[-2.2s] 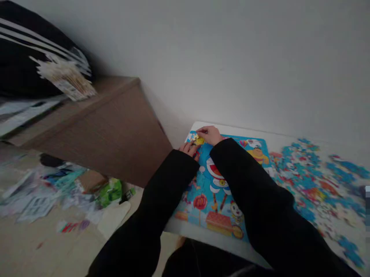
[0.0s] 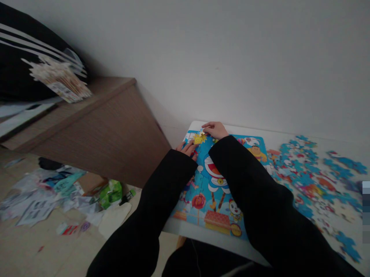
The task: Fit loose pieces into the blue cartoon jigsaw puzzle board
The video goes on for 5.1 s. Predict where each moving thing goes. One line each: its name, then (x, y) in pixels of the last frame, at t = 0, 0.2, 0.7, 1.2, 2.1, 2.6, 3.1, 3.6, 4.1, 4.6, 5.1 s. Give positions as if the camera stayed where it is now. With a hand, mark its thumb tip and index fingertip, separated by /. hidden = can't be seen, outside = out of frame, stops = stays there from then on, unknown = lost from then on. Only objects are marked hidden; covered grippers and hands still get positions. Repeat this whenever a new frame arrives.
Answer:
right hand: (203, 130)/(201, 128) (204, 134)/(202, 132) (206, 138)/(207, 137) (206, 147)/(205, 142) (203, 137)/(205, 136) (204, 142)/(203, 137) (204, 142)/(202, 136) (205, 142)/(203, 137) (205, 141)/(203, 137) (218, 140)/(214, 132) outside

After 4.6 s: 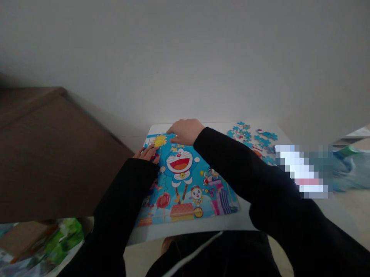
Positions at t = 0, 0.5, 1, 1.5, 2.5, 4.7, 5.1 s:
right hand: (172, 140)/(169, 134) (286, 135)/(279, 129) (282, 146)/(279, 139) (229, 161)/(222, 147) (230, 143)/(223, 138) unknown

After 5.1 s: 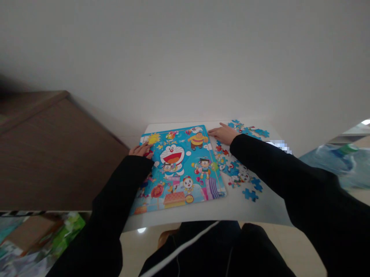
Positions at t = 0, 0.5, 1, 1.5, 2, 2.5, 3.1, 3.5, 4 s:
multicolored cartoon character puzzle piece: (172, 168) (172, 168) (172, 168) (172, 168) (175, 169) (182, 170) (205, 168) stops
left hand: (151, 152)/(151, 144) (157, 154)/(160, 145) (168, 150)/(174, 147) (161, 169)/(162, 158) (170, 179)/(172, 167) (180, 182)/(183, 168) (208, 178)/(207, 163) (203, 200)/(208, 177) (199, 204)/(206, 183)
right hand: (214, 136)/(207, 137) (212, 152)/(207, 150) (207, 176)/(200, 174) (207, 176)/(200, 174) (207, 176)/(200, 174) (211, 169)/(204, 167) (211, 169)/(203, 168) (209, 177)/(203, 175) (243, 186)/(233, 176)

